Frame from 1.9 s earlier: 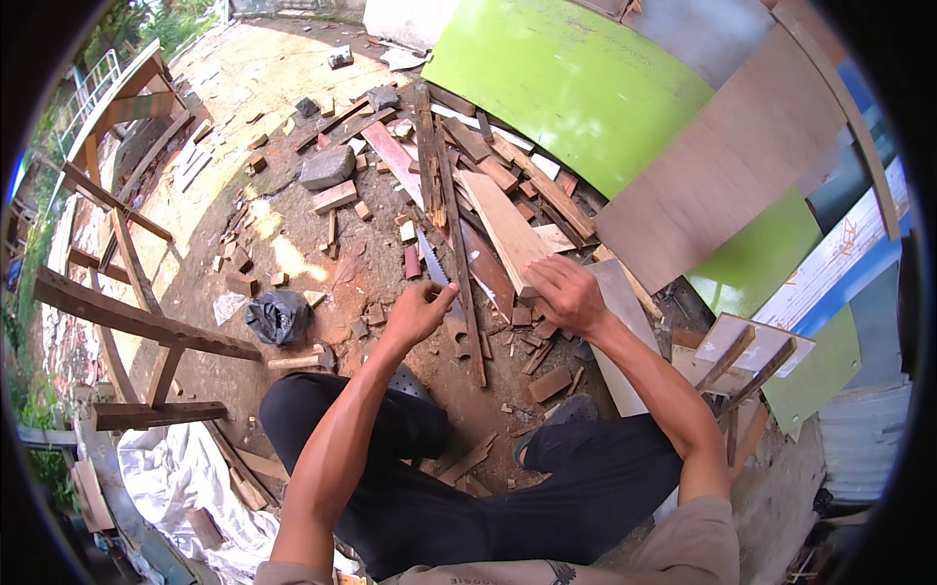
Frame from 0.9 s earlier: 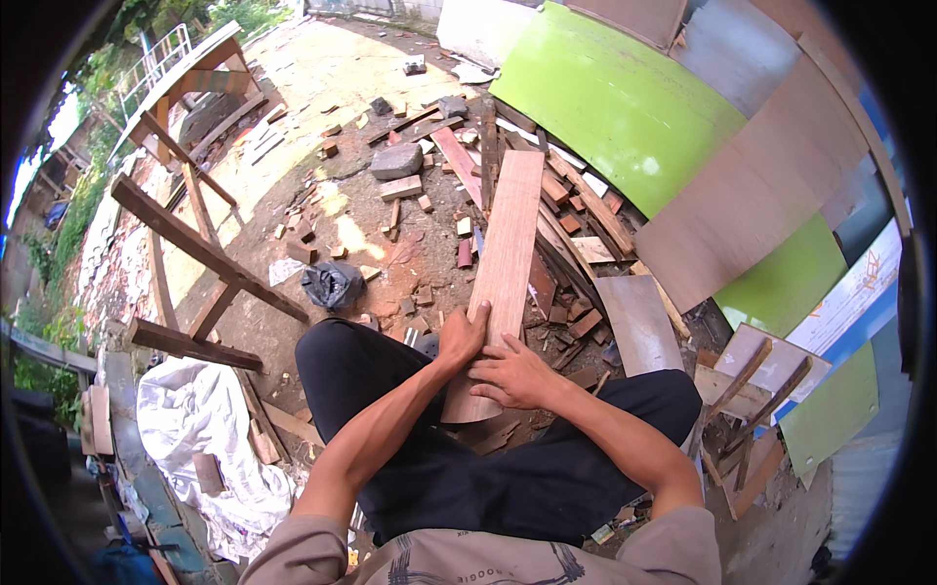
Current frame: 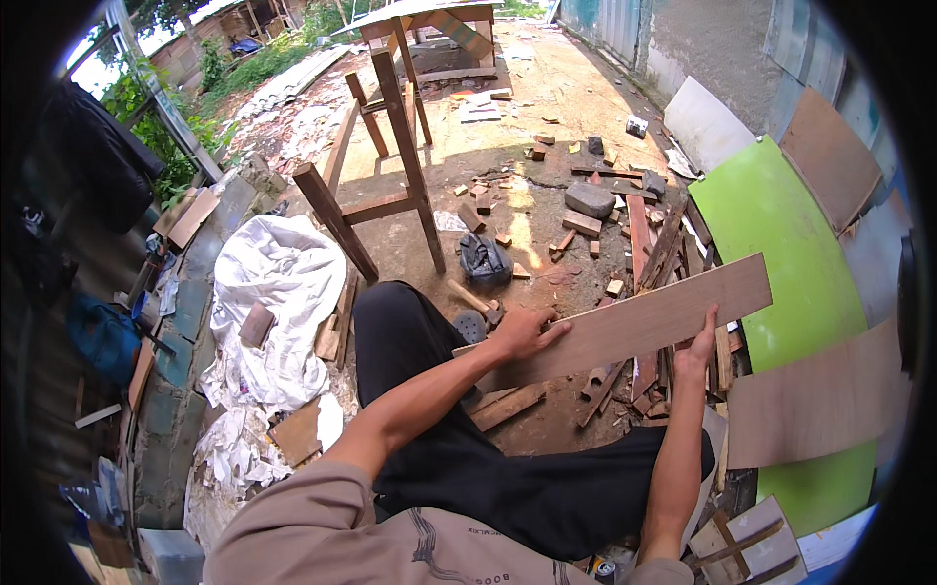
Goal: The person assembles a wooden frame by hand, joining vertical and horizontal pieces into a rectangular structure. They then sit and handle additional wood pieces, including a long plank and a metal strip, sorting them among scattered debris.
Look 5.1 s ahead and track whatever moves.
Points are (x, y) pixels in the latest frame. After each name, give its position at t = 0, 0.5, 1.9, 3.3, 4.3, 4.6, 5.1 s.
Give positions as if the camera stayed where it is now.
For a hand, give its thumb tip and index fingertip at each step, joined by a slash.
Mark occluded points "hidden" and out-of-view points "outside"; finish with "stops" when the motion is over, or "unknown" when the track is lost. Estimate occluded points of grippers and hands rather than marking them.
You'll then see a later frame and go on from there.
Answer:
wide pale wooden plank: (630, 325) (666, 324) (588, 316) (467, 254) (462, 300) (438, 293) (469, 274)
left hand: (569, 327)/(554, 324) (549, 330)/(539, 318) (561, 338)/(549, 339) (399, 277)/(408, 280) (420, 310)/(427, 310) (409, 301)/(412, 299) (460, 287)/(458, 286)
right hand: (720, 303)/(704, 299) (730, 319)/(718, 324) (666, 268)/(668, 272) (645, 199)/(636, 199) (518, 314)/(541, 282) (550, 306)/(580, 287) (535, 320)/(550, 318)

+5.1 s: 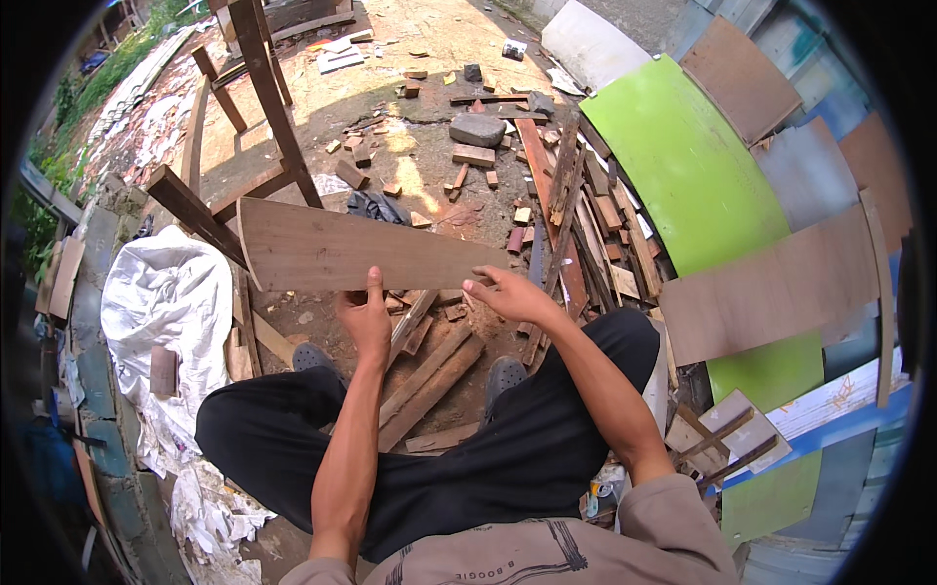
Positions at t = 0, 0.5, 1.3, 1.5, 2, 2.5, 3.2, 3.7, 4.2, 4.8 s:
wide pale wooden plank: (378, 253) (506, 319) (525, 313) (519, 305) (492, 261) (442, 199) (427, 196) stops
reddish-brown plank with white marks: (546, 197) (546, 197) (546, 197) (546, 197) (546, 197) (546, 197) (546, 197) (546, 197) (567, 212) (529, 193)
long thin dark wooden stick: (562, 241) (562, 241) (562, 241) (562, 241) (562, 241) (562, 241) (563, 235) (584, 234) stops
left hand: (371, 271)/(365, 268) (463, 331)/(489, 301) (476, 307)/(494, 286) (467, 306)/(467, 286) (444, 317)/(436, 296) (443, 330)/(439, 306) (442, 351)/(440, 325) (447, 354)/(445, 330) (451, 356)/(449, 334) (466, 354)/(461, 335)
right hand: (466, 285)/(475, 274) (560, 257)/(519, 306) (572, 289)/(538, 310) (567, 303)/(539, 310) (524, 304)/(514, 294) (483, 245)/(488, 244) (542, 339)/(562, 327) (563, 320)/(575, 327) (571, 315)/(576, 326) (540, 273)/(539, 283)

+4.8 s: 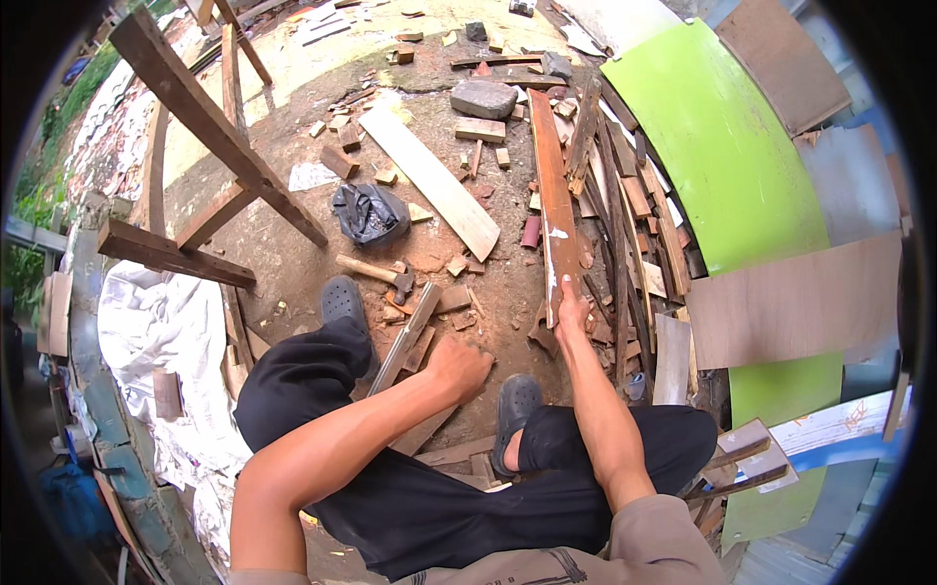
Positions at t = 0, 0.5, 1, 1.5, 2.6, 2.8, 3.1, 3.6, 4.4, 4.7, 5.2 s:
wide pale wooden plank: (432, 178) (432, 178) (432, 178) (432, 178) (432, 178) (432, 178) (432, 178) (432, 178) (432, 178) (408, 190) (416, 127)
reddish-brown plank with white marks: (555, 197) (524, 254) (476, 197) (466, 243) (468, 168) (465, 167) (463, 159) (451, 194) (447, 207) (446, 209) (453, 158)
left hand: (477, 390)/(471, 365) (509, 364)/(506, 355) (522, 359)/(520, 354) (506, 369)/(503, 359) (465, 372)/(463, 364) (467, 380)/(471, 358) (463, 393)/(468, 365) (459, 403)/(463, 372) (461, 398)/(461, 369) (471, 390)/(468, 363) (466, 412)/(467, 399)
right hand: (563, 277)/(561, 285) (591, 336)/(594, 336) (576, 292)/(584, 291) (558, 340)/(575, 343) (568, 254)/(583, 253) (557, 247)/(576, 237) (511, 222)/(528, 207) (467, 237)/(481, 238) (453, 250)/(467, 247) (453, 258)/(455, 255) (470, 185)/(481, 183)

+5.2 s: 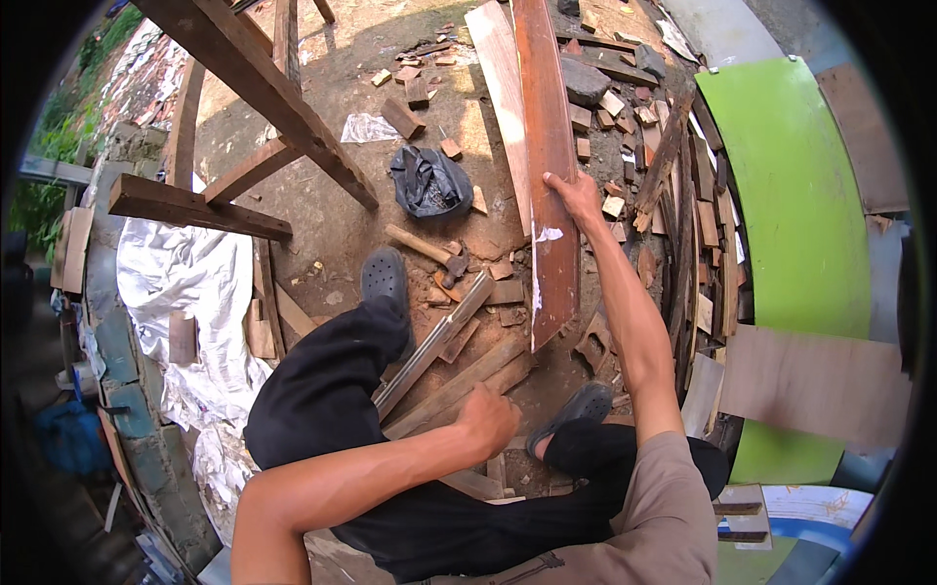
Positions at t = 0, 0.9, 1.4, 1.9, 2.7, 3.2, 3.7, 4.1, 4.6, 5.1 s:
reddish-brown plank with white marks: (549, 154) (519, 141) stops
dark wooden beam with silvery stripes: (429, 351) (428, 362) (426, 368) (521, 386) (623, 452) (612, 475) (622, 421) (591, 519) outside (500, 404)
left hand: (502, 425)/(504, 411) (441, 312)/(418, 313) (450, 297)/(426, 286) (458, 276)/(437, 257) (482, 314)/(459, 310) (495, 333)/(505, 339) (502, 314)/(501, 303) (467, 330)/(464, 299) (326, 397)/(409, 323) (289, 412)/(352, 353)
right hand: (551, 178)/(561, 176) (461, 295)/(478, 301) (481, 295)/(480, 297) (644, 235)/(625, 235) (777, 335)/(739, 305) (768, 339)/(732, 349) (775, 313)/(767, 293) (796, 367)/(787, 327) (787, 331)/(771, 315) (755, 311)/(750, 302)

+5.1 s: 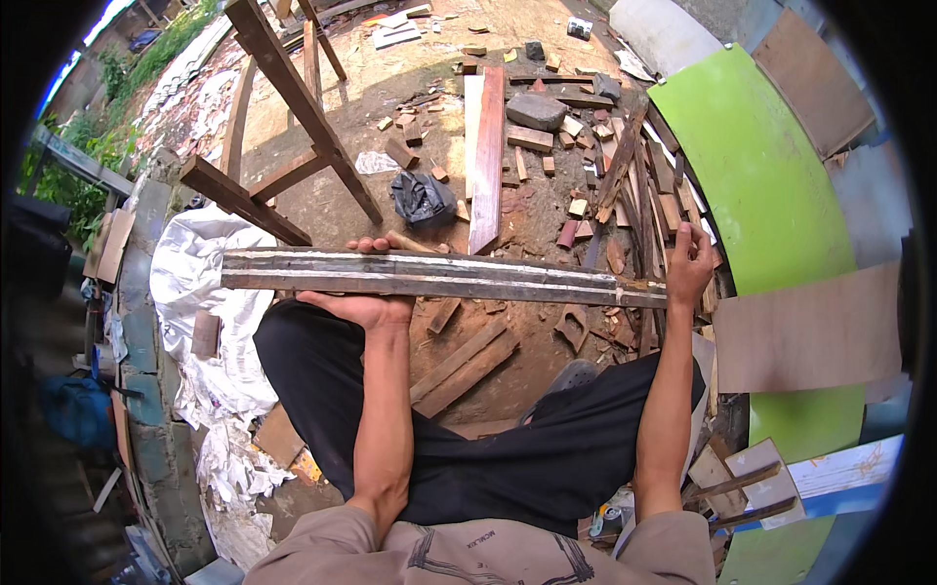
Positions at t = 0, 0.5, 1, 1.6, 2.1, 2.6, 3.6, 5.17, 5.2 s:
dark wooden beam with silvery stripes: (447, 276) (440, 285) (454, 293) (436, 278) (419, 277) (373, 268) (493, 265) (471, 316) (472, 315)
left hand: (296, 306)/(348, 247) (312, 303)/(383, 247) (347, 294)/(419, 252) (380, 295)/(455, 253) (388, 299)/(438, 261) (314, 303)/(378, 250) (433, 239)/(439, 228) (364, 264)/(404, 256) (367, 263)/(408, 255)
right hand: (684, 225)/(684, 226) (481, 321)/(476, 280) (489, 309)/(498, 308) (501, 311)/(510, 305) (493, 312)/(494, 300) (469, 338)/(471, 281) (566, 291)/(581, 259) (499, 355)/(522, 312) (498, 357)/(522, 314)

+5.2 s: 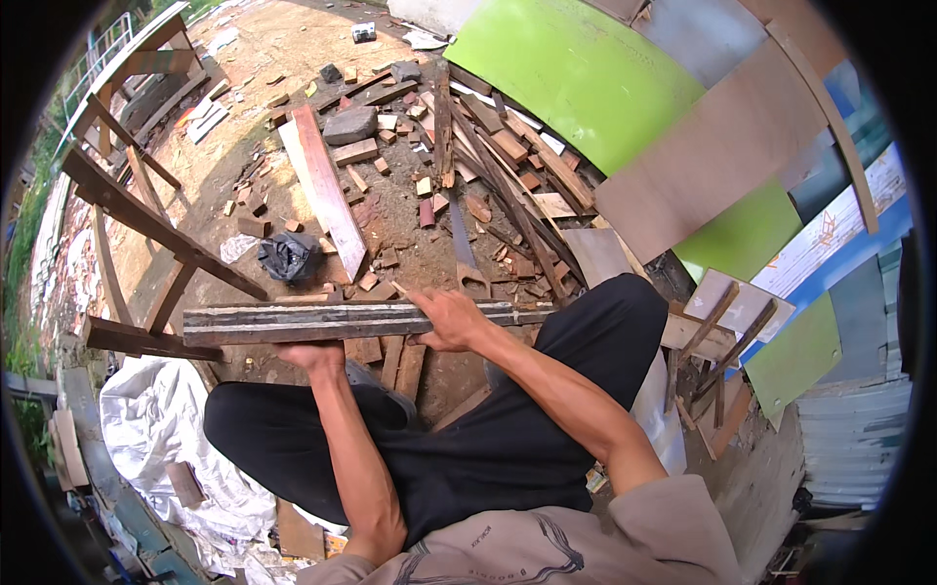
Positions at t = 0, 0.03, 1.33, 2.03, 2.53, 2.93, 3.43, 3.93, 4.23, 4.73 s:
dark wooden beam with silvery stripes: (369, 319) (370, 318) (361, 277) (356, 267) (359, 243) (348, 226) (365, 203) (431, 194) (450, 200) (391, 207)
left hand: (260, 327)/(287, 300) (262, 324)/(289, 298) (325, 269)/(345, 249) (335, 259)/(353, 238) (346, 233)/(364, 218) (334, 214)/(353, 199) (309, 218)/(322, 209) (434, 308)/(403, 293) (436, 325)/(414, 323) (380, 325)/(346, 333)
right hand: (414, 339)/(411, 291) (415, 341)/(413, 293) (429, 327)/(429, 284) (424, 320)/(426, 269) (421, 309)/(429, 257) (411, 301)/(419, 249) (392, 258)/(386, 227) (452, 202)/(415, 222) (478, 194)/(419, 202) (443, 190)/(421, 204)

